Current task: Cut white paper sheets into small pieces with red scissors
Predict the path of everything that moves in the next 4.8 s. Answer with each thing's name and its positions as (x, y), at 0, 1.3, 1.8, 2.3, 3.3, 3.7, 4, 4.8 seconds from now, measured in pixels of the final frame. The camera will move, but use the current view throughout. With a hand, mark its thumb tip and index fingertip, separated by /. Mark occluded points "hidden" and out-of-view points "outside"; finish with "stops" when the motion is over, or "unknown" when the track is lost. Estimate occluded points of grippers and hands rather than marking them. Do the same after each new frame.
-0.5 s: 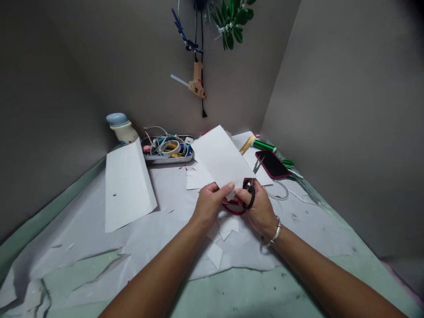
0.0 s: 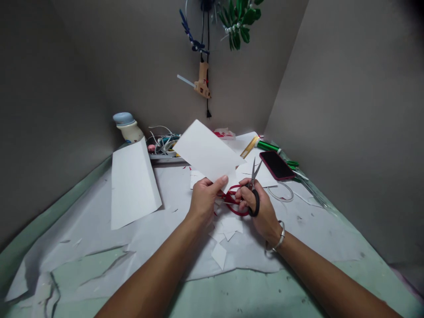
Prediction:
black-handled scissors: (252, 187) (236, 198) (235, 198) (235, 197) (236, 196) (235, 196) (236, 196) (278, 203)
white paper sheet: (209, 154) (202, 154) (201, 151) (201, 151) (201, 152) (202, 152) (203, 152) (227, 157)
left hand: (227, 177)/(224, 183) (226, 175)/(221, 186) (226, 175)/(221, 187) (226, 176)/(222, 186) (226, 175)/(221, 185) (226, 175)/(222, 184) (228, 177)/(223, 184) (231, 189)/(232, 183)
right hand: (241, 188)/(242, 185) (227, 203)/(227, 208) (227, 203)/(229, 209) (227, 203)/(230, 210) (226, 202)/(230, 209) (226, 202)/(230, 209) (227, 201)/(231, 208) (273, 218)/(267, 214)

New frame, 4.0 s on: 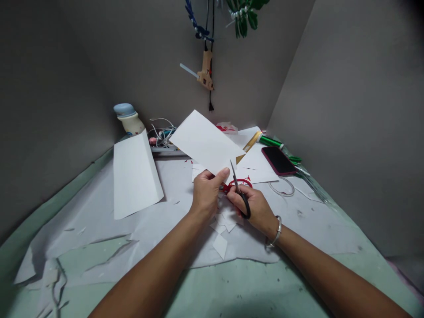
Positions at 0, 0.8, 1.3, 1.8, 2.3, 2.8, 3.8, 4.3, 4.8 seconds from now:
black-handled scissors: (238, 189) (280, 196) (281, 202) (280, 201) (278, 200) (278, 202) (272, 200) stops
white paper sheet: (206, 144) (230, 150) (242, 160) (245, 160) (247, 161) (248, 162) (247, 160) (240, 157) (246, 160)
small white paper piece: hidden (237, 183) (241, 193) (241, 193) (242, 194) (242, 197) (240, 197) (240, 190) (241, 197)
left hand: (230, 169)/(225, 177) (233, 182)/(234, 176) (238, 192)/(238, 190) (240, 194)/(241, 192) (241, 196)/(241, 192) (241, 198)/(242, 193) (241, 195)/(240, 191) (240, 191)/(239, 186) (242, 197)/(242, 191)
right hand: (229, 193)/(233, 201) (274, 210)/(268, 207) (280, 220)/(271, 211) (279, 221)/(271, 204) (282, 221)/(271, 204) (282, 225)/(273, 205) (274, 220)/(275, 199) (272, 216)/(272, 200) (277, 219)/(256, 200)

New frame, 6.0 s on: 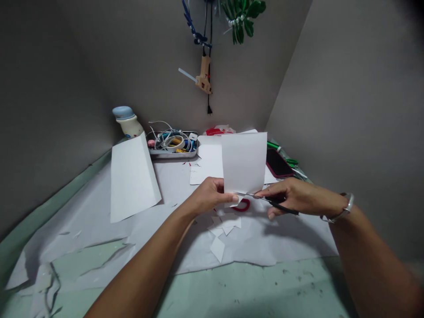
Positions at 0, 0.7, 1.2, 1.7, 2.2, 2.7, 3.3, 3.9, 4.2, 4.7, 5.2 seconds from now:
black-handled scissors: (268, 201) (268, 201) (266, 202) (261, 204) (259, 204) (257, 203) (251, 192) (265, 173) (262, 177) (259, 175) (264, 173)
white paper sheet: (244, 163) (242, 164) (244, 165) (248, 168) (249, 170) (246, 172) (248, 192) stops
small white paper piece: (238, 201) (237, 200) (239, 201) (240, 204) (239, 205) (232, 199) (237, 199) (240, 176) (237, 178) (238, 178) (243, 177)
left hand: (240, 200)/(237, 199) (238, 201)/(238, 197) (240, 202)/(239, 200) (243, 208)/(244, 204) (241, 207)/(241, 205) (232, 203)/(234, 178) (243, 205)/(242, 172) (247, 189)/(246, 179) (243, 184)/(244, 181) (244, 186)/(243, 186) (245, 187)/(246, 183)
right hand: (272, 219)/(252, 199) (271, 219)/(252, 199) (267, 219)/(249, 200) (265, 223)/(249, 203) (260, 221)/(246, 205) (254, 214)/(244, 199) (245, 202)/(238, 190) (251, 180)/(256, 169) (245, 183)/(254, 175) (245, 182)/(250, 172) (249, 179)/(255, 170)

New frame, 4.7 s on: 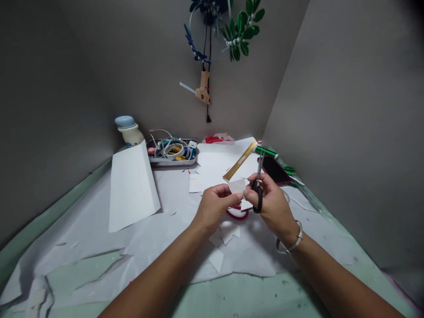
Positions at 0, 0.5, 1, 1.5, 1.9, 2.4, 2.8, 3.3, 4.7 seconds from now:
black-handled scissors: (258, 184) (262, 183) (257, 185) (256, 186) (254, 186) (266, 202) (262, 203) stops
small white paper piece: (237, 187) (242, 186) (239, 186) (238, 186) (236, 186) (230, 183) (234, 185) stops
left hand: (244, 195)/(242, 195) (244, 196)/(245, 192) (240, 192)/(242, 192) (243, 192)/(245, 188) (240, 191)/(241, 190) (234, 186)/(235, 187) (237, 189)/(238, 191) (238, 190)/(239, 192) (239, 191)/(236, 195)
right hand: (244, 191)/(249, 181) (248, 188)/(254, 179) (243, 192)/(250, 181) (242, 193)/(250, 183) (241, 191)/(246, 182) (264, 219)/(260, 211) (258, 220)/(255, 212) (255, 219)/(254, 213) (252, 217)/(252, 211)

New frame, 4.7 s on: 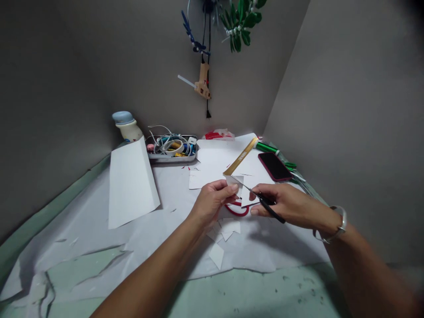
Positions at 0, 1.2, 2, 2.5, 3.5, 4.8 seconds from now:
black-handled scissors: (261, 200) (259, 199) (267, 181) (248, 196) (262, 195) (266, 199)
small white paper piece: (235, 183) (233, 183) (235, 192) (238, 207) (237, 185) (238, 186)
left hand: (239, 187)/(236, 192) (239, 187)/(238, 190) (241, 197)/(238, 199) (239, 212)/(237, 215) (237, 188)/(234, 188) (237, 189)/(236, 191)
right hand: (252, 214)/(252, 207) (249, 213)/(251, 208) (256, 193)/(253, 185) (245, 208)/(234, 195) (259, 198)/(259, 189) (260, 214)/(256, 205)

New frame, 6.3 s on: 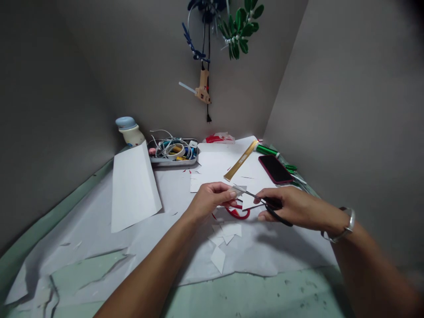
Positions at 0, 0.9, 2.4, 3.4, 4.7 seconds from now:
black-handled scissors: (266, 202) (264, 201) (254, 194) (273, 177) (271, 179)
left hand: (239, 194)/(237, 194) (239, 194)/(236, 194) (236, 196)/(234, 198) (239, 205)/(236, 210) (250, 202)/(236, 197)
right hand: (260, 218)/(256, 208) (257, 218)/(252, 206) (247, 200)/(244, 199) (262, 181)/(265, 174) (260, 181)/(265, 174)

